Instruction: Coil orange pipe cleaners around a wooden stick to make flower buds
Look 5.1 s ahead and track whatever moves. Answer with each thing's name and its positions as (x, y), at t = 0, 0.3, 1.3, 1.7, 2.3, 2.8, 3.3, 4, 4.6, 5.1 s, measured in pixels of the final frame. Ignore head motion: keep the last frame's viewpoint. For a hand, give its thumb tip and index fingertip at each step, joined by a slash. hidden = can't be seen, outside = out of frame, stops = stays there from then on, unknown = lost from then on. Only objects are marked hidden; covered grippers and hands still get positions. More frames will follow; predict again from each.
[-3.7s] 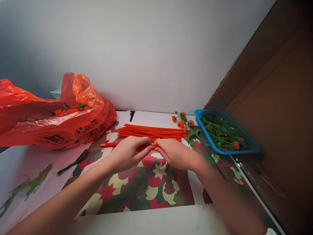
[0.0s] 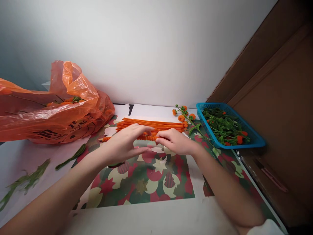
wooden stick wrapped in orange pipe cleaner: (154, 138) (154, 140) (150, 139) (150, 139) (149, 141) (148, 148) stops
left hand: (150, 146)/(151, 135) (147, 141)/(150, 139) (147, 139)/(144, 142) (149, 141)/(145, 141) (149, 142)/(144, 147) (147, 147)/(140, 153) (147, 151)/(137, 158) stops
right hand: (156, 140)/(159, 147) (155, 138)/(159, 150) (152, 142)/(155, 148) (150, 142)/(154, 145) (151, 143)/(154, 146) (151, 151)/(156, 156) (152, 154)/(152, 161) (151, 153)/(152, 158) stops

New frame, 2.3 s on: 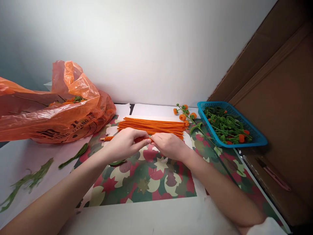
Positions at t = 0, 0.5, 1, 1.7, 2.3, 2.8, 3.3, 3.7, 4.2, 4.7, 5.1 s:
wooden stick wrapped in orange pipe cleaner: (150, 140) (150, 147) (150, 150) (150, 150) (150, 149) (150, 149) (150, 149) (151, 148) (152, 148) (156, 124) (150, 132)
left hand: (151, 141)/(145, 146) (149, 146)/(141, 152) (149, 150)/(138, 157) (149, 149)/(139, 156) (149, 147)/(138, 155) (149, 149)/(139, 157) (149, 147)/(138, 155) (148, 146)/(137, 155) (149, 145)/(140, 157) (144, 123)/(144, 116) (150, 128)/(151, 129)
right hand: (152, 142)/(155, 145) (152, 150)/(157, 155) (153, 153)/(154, 160) (153, 152)/(154, 157) (153, 151)/(155, 155) (155, 153)/(154, 157) (153, 152)/(156, 154) (152, 151)/(155, 156) (153, 152)/(154, 158) (156, 129)/(156, 134) (152, 132)/(145, 140)

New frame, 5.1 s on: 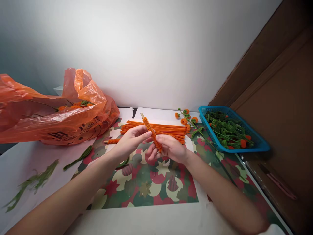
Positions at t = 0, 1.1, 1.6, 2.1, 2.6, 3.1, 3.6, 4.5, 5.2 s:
wooden stick wrapped in orange pipe cleaner: (153, 135) (149, 135) (150, 133) (149, 132) (150, 132) (158, 141) (157, 138) (157, 141) (157, 145)
left hand: (153, 132)/(154, 133) (152, 133)/(145, 137) (150, 134)/(154, 133) (155, 135)/(146, 143) (151, 132)/(155, 137) (158, 141)/(155, 152) (159, 140)/(156, 149) (156, 143)/(151, 146) (156, 146)/(152, 147)
right hand: (154, 135)/(148, 144) (152, 143)/(151, 138) (156, 141)/(152, 133) (152, 141)/(158, 137) (151, 144)/(159, 139) (159, 139)/(156, 132) (159, 138)/(159, 133) (162, 143)/(163, 150) (160, 143)/(164, 154)

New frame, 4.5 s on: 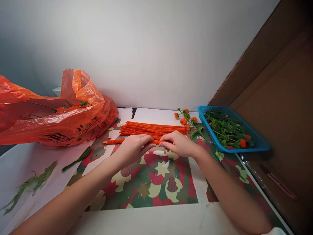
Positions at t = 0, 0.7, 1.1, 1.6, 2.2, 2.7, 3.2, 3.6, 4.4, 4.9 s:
wooden stick wrapped in orange pipe cleaner: (156, 142) (157, 145) (156, 149) (155, 148) (158, 151) (157, 149) (157, 147) stops
left hand: (155, 144)/(150, 147) (155, 146)/(151, 148) (155, 147)/(150, 156) (157, 146)/(148, 156) (158, 151)/(152, 153) (155, 148)/(150, 156) (155, 147)/(149, 152) stops
right hand: (161, 144)/(162, 150) (159, 144)/(163, 154) (156, 151)/(163, 155) (155, 151)/(161, 153) (158, 152)/(164, 158) (158, 152)/(162, 158) (159, 150)/(161, 156) (159, 149)/(161, 155) (165, 154)/(163, 157) (162, 152)/(161, 154)

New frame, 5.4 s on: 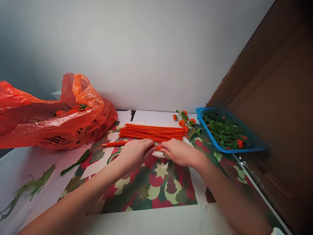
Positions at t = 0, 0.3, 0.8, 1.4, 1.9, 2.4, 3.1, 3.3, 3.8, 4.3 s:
left hand: (154, 147)/(150, 152) (156, 147)/(149, 156) (158, 150)/(153, 153) (154, 147)/(153, 147) (154, 148)/(152, 150) (154, 145)/(145, 152) (155, 148)/(148, 151) stops
right hand: (161, 149)/(167, 155) (161, 147)/(166, 153) (160, 149)/(164, 160) (160, 146)/(163, 155) (157, 149)/(162, 156) (157, 146)/(159, 149) (157, 148)/(160, 155) (157, 148)/(159, 153) (154, 147)/(154, 148) (155, 149)/(159, 158)

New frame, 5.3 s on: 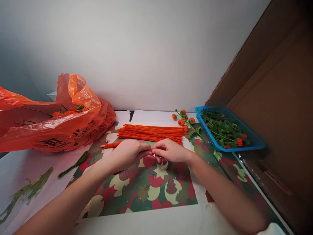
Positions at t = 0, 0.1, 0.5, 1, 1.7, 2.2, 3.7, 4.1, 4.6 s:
wooden stick wrapped in orange pipe cleaner: (152, 151) (151, 151) (151, 154) (157, 153) (154, 151) (153, 150) (152, 149) (155, 160) (157, 163)
left hand: (150, 151)/(144, 157) (150, 152)/(144, 159) (152, 154)/(144, 165) (149, 153)/(148, 159) (154, 151)/(146, 159) (154, 152)/(142, 158) (152, 151)/(146, 157) (156, 158)/(160, 167) (158, 161)/(158, 169)
right hand: (154, 152)/(156, 159) (154, 152)/(156, 160) (154, 155)/(158, 163) (161, 140)/(160, 150) (156, 152)/(160, 160) (155, 151)/(162, 157) (156, 151)/(156, 150) (156, 152)/(158, 155) (158, 156)/(161, 158)

